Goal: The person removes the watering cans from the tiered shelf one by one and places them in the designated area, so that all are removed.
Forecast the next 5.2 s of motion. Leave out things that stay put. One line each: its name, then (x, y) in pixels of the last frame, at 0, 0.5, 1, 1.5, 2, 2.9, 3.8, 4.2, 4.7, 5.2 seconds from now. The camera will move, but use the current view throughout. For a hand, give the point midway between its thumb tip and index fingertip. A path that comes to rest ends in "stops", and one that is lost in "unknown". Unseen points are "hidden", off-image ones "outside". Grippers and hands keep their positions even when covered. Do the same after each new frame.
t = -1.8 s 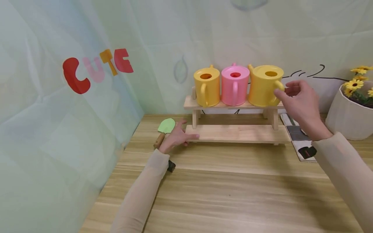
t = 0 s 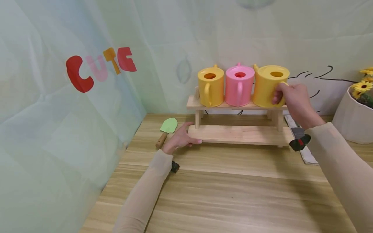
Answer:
yellow watering can: (270, 86) (271, 86) (274, 86) (279, 91) (284, 104) (289, 130) (291, 148) (287, 154) (287, 156) (287, 157)
right hand: (266, 90) (270, 91) (272, 93) (278, 99) (286, 116) (293, 144) (292, 163) (289, 166) (289, 168) (290, 173)

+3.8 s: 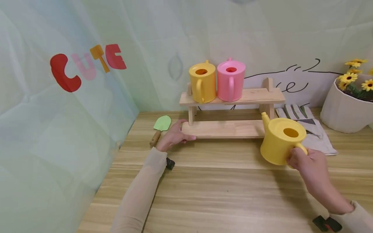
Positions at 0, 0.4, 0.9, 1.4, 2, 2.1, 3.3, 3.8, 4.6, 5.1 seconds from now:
yellow watering can: (282, 141) (279, 147) (277, 149) (276, 150) (277, 152) (277, 152) (268, 157) stops
right hand: (284, 155) (281, 159) (281, 161) (282, 166) (278, 167) (277, 167) (286, 160) (294, 148) (275, 113) (248, 96)

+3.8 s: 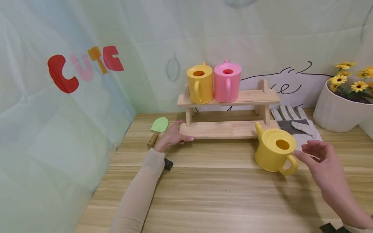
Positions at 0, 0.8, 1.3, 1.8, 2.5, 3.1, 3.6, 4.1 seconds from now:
right hand: (290, 147) (271, 113) (245, 97) (226, 88) (219, 87) (216, 89) (215, 90) (213, 86)

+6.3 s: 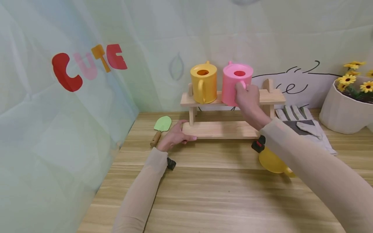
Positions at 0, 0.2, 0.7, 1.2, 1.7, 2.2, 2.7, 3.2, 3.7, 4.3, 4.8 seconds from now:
pink watering can: (236, 84) (236, 86) (239, 93) (242, 105) (244, 119) (247, 134) (248, 144) (248, 150) (249, 152) stops
right hand: (230, 91) (231, 95) (235, 103) (239, 117) (240, 132) (242, 146) (241, 156) (241, 161) (240, 166) stops

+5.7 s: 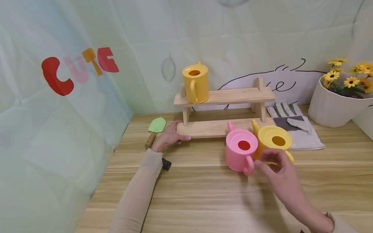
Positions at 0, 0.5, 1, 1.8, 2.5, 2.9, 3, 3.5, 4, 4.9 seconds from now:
right hand: (250, 155) (241, 135) (219, 118) (200, 103) (191, 93) (188, 92) (187, 92) (185, 91) (182, 93) (180, 90)

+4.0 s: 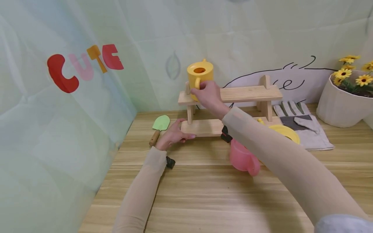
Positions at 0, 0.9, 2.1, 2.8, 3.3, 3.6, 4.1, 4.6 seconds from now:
yellow watering can: (200, 80) (201, 80) (203, 82) (203, 84) (203, 91) (204, 97) (208, 109) (210, 122)
right hand: (186, 91) (184, 88) (193, 87) (193, 90) (195, 99) (197, 107) (203, 122) (205, 135)

